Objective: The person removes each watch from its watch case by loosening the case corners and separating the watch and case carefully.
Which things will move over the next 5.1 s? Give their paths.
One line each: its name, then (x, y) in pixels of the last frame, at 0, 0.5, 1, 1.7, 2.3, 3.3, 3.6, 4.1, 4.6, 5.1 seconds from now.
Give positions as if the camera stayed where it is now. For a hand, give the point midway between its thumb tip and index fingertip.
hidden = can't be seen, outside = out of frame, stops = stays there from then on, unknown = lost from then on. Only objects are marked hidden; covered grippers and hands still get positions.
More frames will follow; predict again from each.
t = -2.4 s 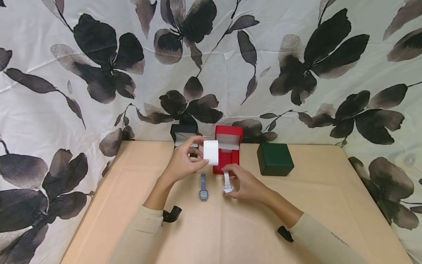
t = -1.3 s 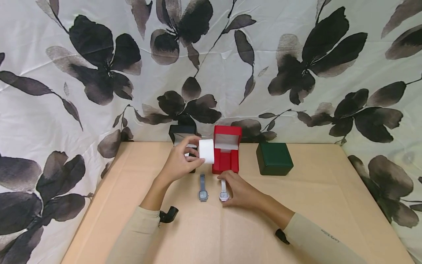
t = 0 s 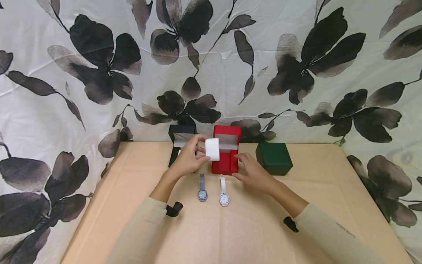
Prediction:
white watch cushion: (212, 150) (217, 151) (223, 152) (225, 155) (226, 159) stops
left hand: (213, 149) (219, 150) (225, 151) (228, 154) (228, 157) (228, 155) (230, 157) (230, 157) (231, 158) (236, 159)
right hand: (238, 166) (241, 159) (241, 157) (241, 159) (241, 160) (241, 159) (241, 159) (241, 159) (245, 158) (268, 158)

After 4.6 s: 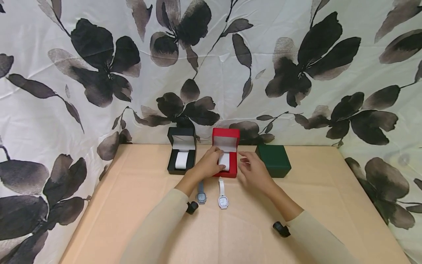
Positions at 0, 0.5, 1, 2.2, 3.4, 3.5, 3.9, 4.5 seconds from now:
left hand: (230, 159) (234, 160) (250, 167) (268, 172) stops
right hand: (244, 160) (266, 159) (280, 159) (284, 161) (285, 163) (285, 163) (285, 161) (286, 157)

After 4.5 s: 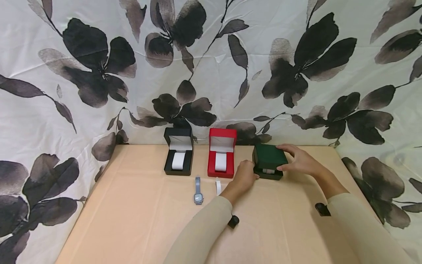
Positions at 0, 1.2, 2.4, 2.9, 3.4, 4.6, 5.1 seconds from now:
left hand: (263, 174) (262, 176) (262, 174) (264, 172) (265, 166) (272, 163) (272, 166)
right hand: (282, 157) (284, 146) (292, 137) (293, 145) (290, 156) (284, 161) (284, 161)

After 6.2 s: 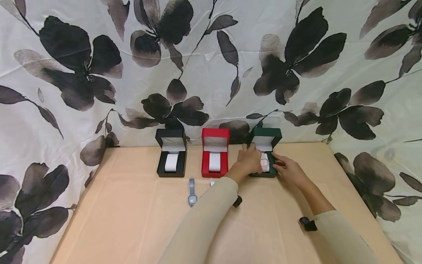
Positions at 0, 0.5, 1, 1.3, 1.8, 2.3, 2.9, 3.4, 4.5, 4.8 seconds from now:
pink watch: (264, 162) (264, 162) (266, 161) (266, 160) (270, 160) (265, 154) (251, 151) (239, 150) (223, 165) (224, 167)
white watch cushion: (263, 162) (262, 161) (262, 160) (263, 158) (266, 158) (261, 152) (248, 148) (234, 148) (218, 162) (219, 164)
left hand: (266, 166) (265, 162) (266, 160) (268, 159) (272, 160) (268, 153) (253, 146) (239, 147) (223, 164) (224, 165)
right hand: (278, 159) (278, 159) (279, 159) (279, 159) (281, 161) (278, 153) (261, 149) (248, 151) (229, 165) (226, 167)

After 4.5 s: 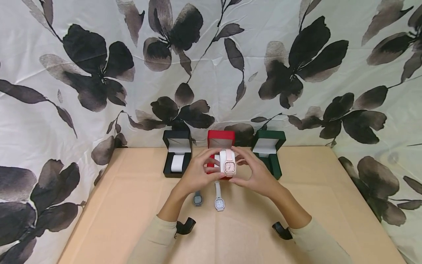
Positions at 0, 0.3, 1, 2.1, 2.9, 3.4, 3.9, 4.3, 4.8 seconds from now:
pink watch: (229, 164) (231, 166) (234, 167) (236, 171) stops

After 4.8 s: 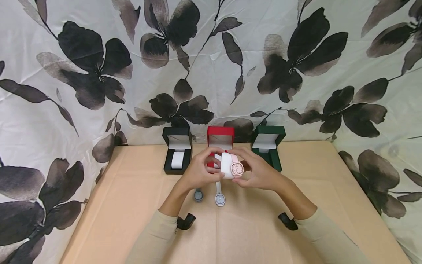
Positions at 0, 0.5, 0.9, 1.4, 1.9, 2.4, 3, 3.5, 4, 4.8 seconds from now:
pink watch: (237, 166) (239, 166) (239, 165) (239, 163) (241, 166) (244, 170) (242, 179) (240, 184) (239, 188) (241, 191)
white watch cushion: (227, 165) (227, 163) (227, 161) (226, 160) (222, 158) (219, 157) stops
left hand: (229, 164) (229, 162) (228, 161) (227, 159) (222, 158) (220, 157) stops
right hand: (235, 167) (238, 165) (239, 164) (239, 161) (242, 163) (245, 168) (243, 179) (242, 184) (240, 187) (241, 191)

